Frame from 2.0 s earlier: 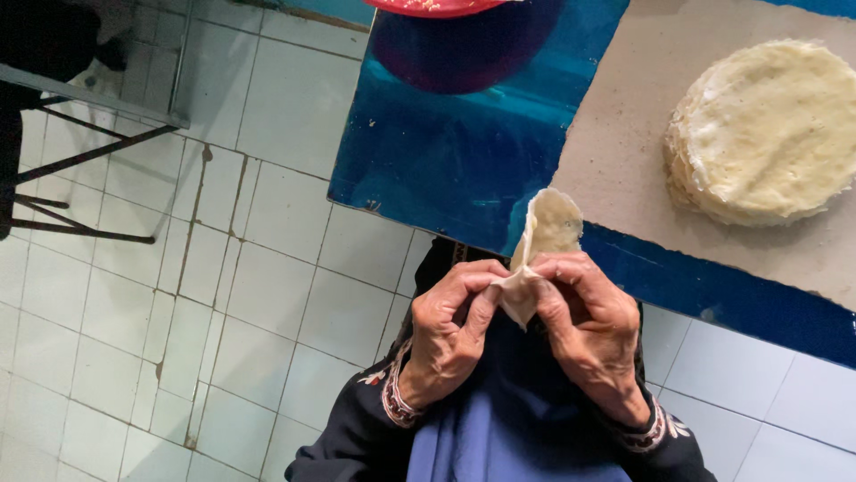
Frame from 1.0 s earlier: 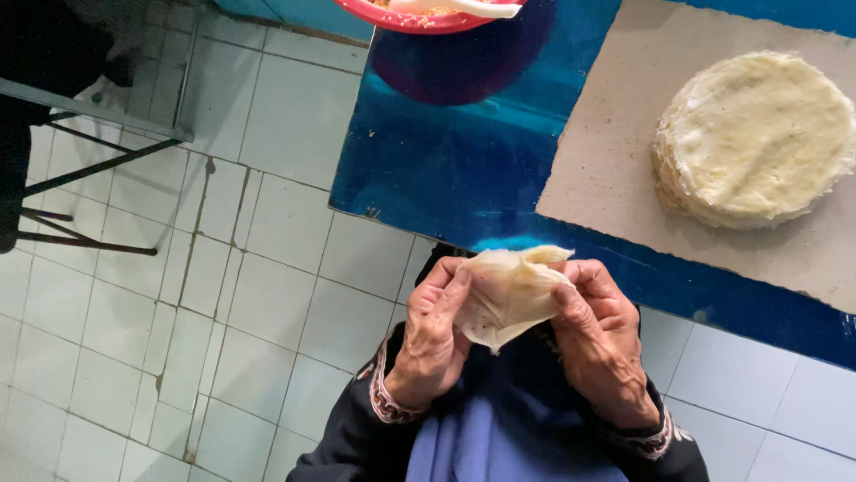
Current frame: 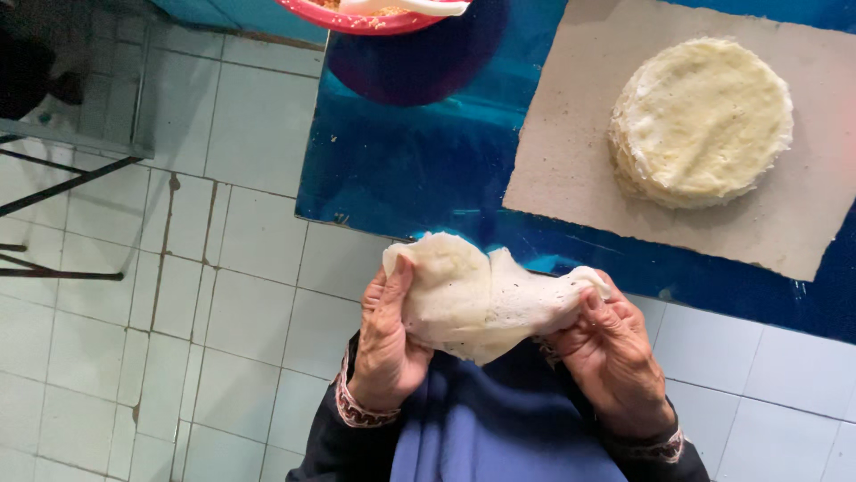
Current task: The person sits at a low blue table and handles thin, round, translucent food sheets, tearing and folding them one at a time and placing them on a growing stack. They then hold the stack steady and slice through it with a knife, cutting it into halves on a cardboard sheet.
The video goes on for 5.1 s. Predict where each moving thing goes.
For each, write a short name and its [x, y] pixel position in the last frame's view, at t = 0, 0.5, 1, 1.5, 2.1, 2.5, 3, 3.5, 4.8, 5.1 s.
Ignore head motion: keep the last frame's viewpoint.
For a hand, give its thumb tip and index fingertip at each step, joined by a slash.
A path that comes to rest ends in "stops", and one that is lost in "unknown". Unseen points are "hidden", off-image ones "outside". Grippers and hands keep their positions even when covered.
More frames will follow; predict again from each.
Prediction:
thin round translucent food sheet: [551, 297] [718, 298] [708, 72] [702, 104] [682, 123] [679, 123] [711, 112] [711, 112] hidden hidden
thin round translucent food sheet: [452, 297] [359, 298] [371, 301] [385, 305] [391, 302] [391, 300] [520, 311] [601, 249] [701, 119] hidden
left hand: [399, 258]/[431, 248] [324, 263]/[356, 252] [342, 273]/[359, 260] [358, 283]/[375, 272] [368, 281]/[384, 266] [370, 281]/[385, 266] [502, 296]/[527, 303] [563, 200]/[586, 196] [670, 62]/[704, 21] [672, 68]/[708, 21]
right hand: [596, 290]/[564, 272] [791, 277]/[754, 250] [691, 96]/[709, 84] [657, 182]/[668, 132] [732, 73]/[744, 49] [739, 59]/[743, 57] [600, 338]/[552, 232] [678, 250]/[646, 240] [759, 79]/[778, 36] [736, 51]/[743, 36]

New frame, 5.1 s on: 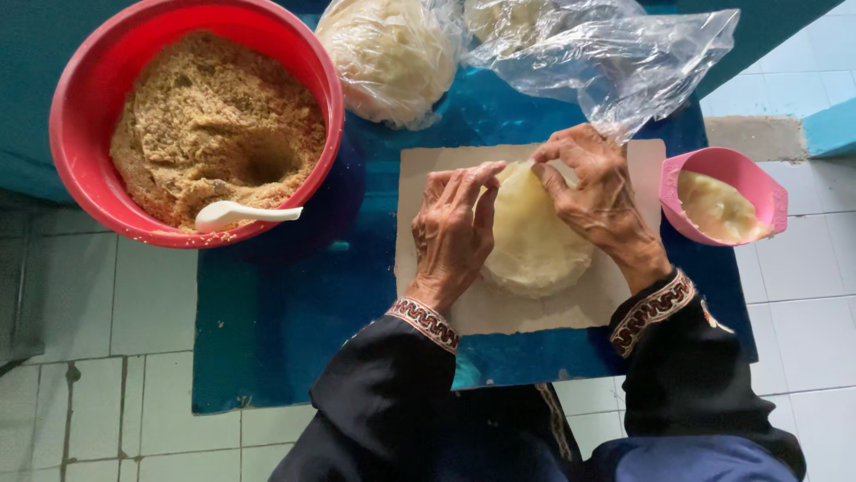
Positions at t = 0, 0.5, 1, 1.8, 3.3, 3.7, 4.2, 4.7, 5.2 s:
stack of round food sheets: [535, 232] [535, 232] [535, 232] [535, 232] [535, 232] [533, 224] [537, 220] [542, 219] [554, 233]
left hand: [494, 194]/[501, 163] [488, 193]/[480, 156] [495, 190]/[475, 151] [502, 198]/[494, 176] [511, 205]/[491, 182] [518, 213]/[502, 178] [519, 207]/[513, 179] [510, 224]/[531, 197] [516, 252]/[535, 209]
right hand: [537, 167]/[537, 157] [547, 282]/[549, 250] [555, 289]/[542, 272] [553, 203]/[561, 172] [549, 200]/[567, 178] [546, 199]/[567, 170] [546, 214]/[565, 177] [553, 227]/[545, 160] [572, 234]/[560, 205]

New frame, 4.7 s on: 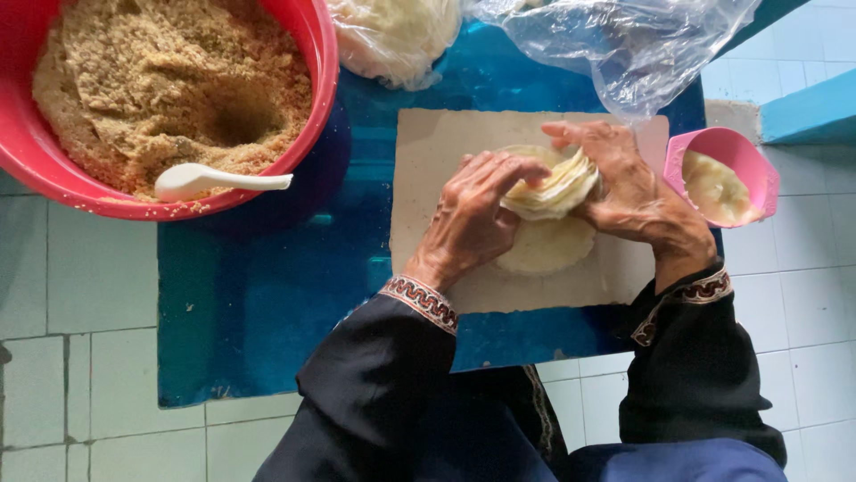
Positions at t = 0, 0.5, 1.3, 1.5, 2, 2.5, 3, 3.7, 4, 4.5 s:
stack of round food sheets: [550, 195] [562, 210] [553, 190] [567, 248] [585, 248] [542, 195] stops
left hand: [511, 200]/[540, 171] [519, 230]/[546, 184] [513, 169]/[496, 133] [480, 138]/[476, 111] [507, 158]/[523, 160] [528, 187]/[511, 122] [521, 193]/[512, 118] [517, 191]/[503, 104] [517, 195]/[521, 134] [515, 175]/[514, 128]
right hand: [554, 204]/[550, 131] [573, 212]/[565, 180] [574, 203]/[574, 167] [621, 256]/[616, 216] [638, 224]/[619, 197] [560, 163]/[561, 148] [555, 157]/[571, 125] [567, 169]/[582, 135] [539, 260]/[538, 233] [537, 262]/[537, 230]

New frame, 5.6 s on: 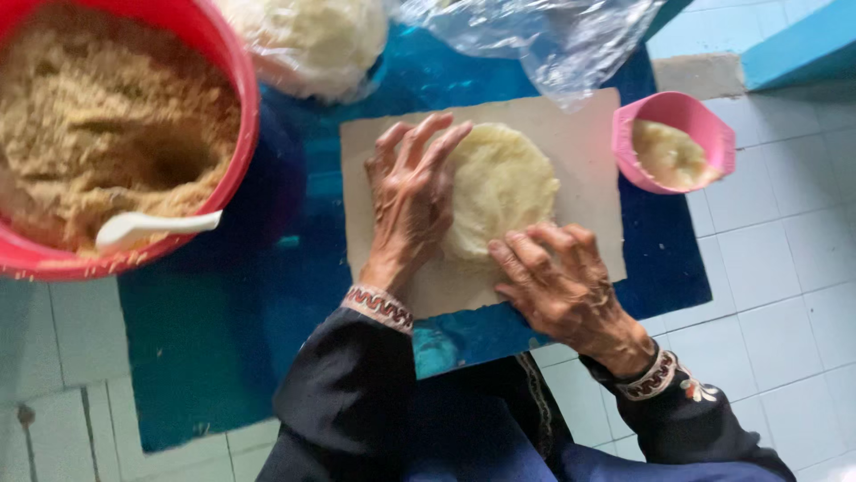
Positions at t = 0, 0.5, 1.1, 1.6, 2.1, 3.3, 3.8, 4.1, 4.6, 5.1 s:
knife with dark handle: hidden hidden hidden [705, 73] [567, 254] [553, 206] [519, 220] [511, 227] [509, 226] [509, 219]
left hand: [452, 174]/[461, 129] [479, 212]/[460, 154] [490, 247]/[491, 173] [490, 240]/[481, 140] [474, 219]/[469, 118] [475, 192]/[464, 140] [435, 172]/[415, 107] [430, 176]/[415, 115] [439, 177]/[426, 166] [439, 176]/[433, 176]
right hand: [498, 285]/[490, 246] [684, 49]/[678, 50] [620, 46]/[609, 39] [749, 97]/[764, 101] [605, 329]/[585, 316] [573, 271]/[588, 232] [539, 282]/[546, 230] [516, 289]/[528, 237] [518, 292]/[531, 238] [526, 289]/[537, 235]

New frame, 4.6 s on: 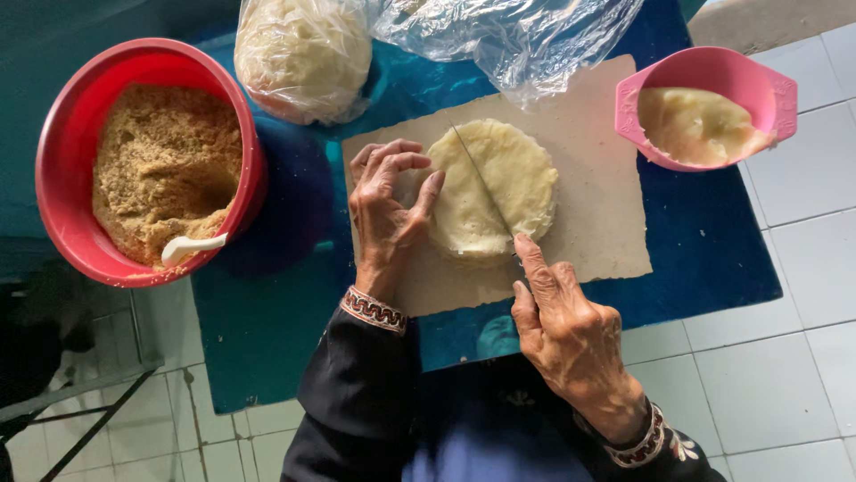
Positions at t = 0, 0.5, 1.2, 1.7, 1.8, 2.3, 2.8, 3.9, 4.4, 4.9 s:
knife with dark handle: [504, 222] [506, 215] [505, 217] [511, 211] [510, 211] [524, 215] [522, 222] [518, 211] [525, 212] [507, 203]
left hand: [437, 178]/[424, 169] [436, 177]/[429, 178] [431, 185]/[434, 153] [497, 269]/[486, 235] [495, 254]/[491, 244] [483, 205]/[461, 153] [486, 208]/[466, 156] [496, 212]/[466, 157] stops
right hand: [521, 289]/[523, 234] [530, 285]/[531, 231] [526, 285]/[529, 229] [535, 280]/[541, 223] [535, 280]/[538, 224] [551, 284]/[555, 225] [554, 290]/[544, 229] [553, 280]/[534, 219] [564, 288]/[542, 226] [550, 285]/[527, 228]

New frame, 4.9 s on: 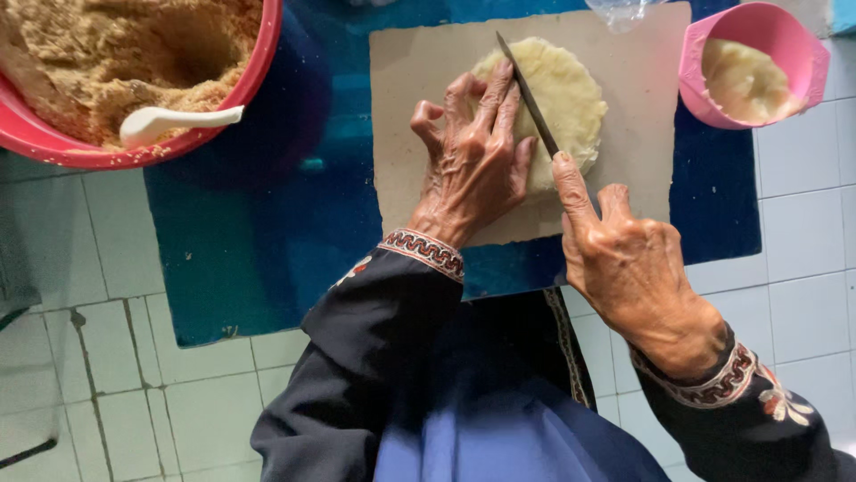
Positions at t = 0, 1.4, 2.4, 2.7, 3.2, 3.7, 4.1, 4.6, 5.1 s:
knife with dark handle: [546, 137] [557, 158] [561, 144] [545, 135] [552, 161] [558, 184] [550, 184] stops
left hand: [525, 147]/[508, 81] [522, 145]/[504, 79] [522, 144]/[500, 64] [520, 143]/[500, 69] [521, 149]/[499, 73] [517, 148]/[494, 72] [536, 186]/[529, 124] [530, 180]/[529, 150] [531, 179]/[528, 149]
right hand: [573, 227]/[564, 165] [583, 235]/[577, 168] [582, 223]/[587, 151] [564, 217]/[567, 149] [567, 253]/[567, 185] [575, 281]/[580, 217] [561, 270]/[567, 206] [557, 268]/[570, 207] [564, 276]/[572, 215]

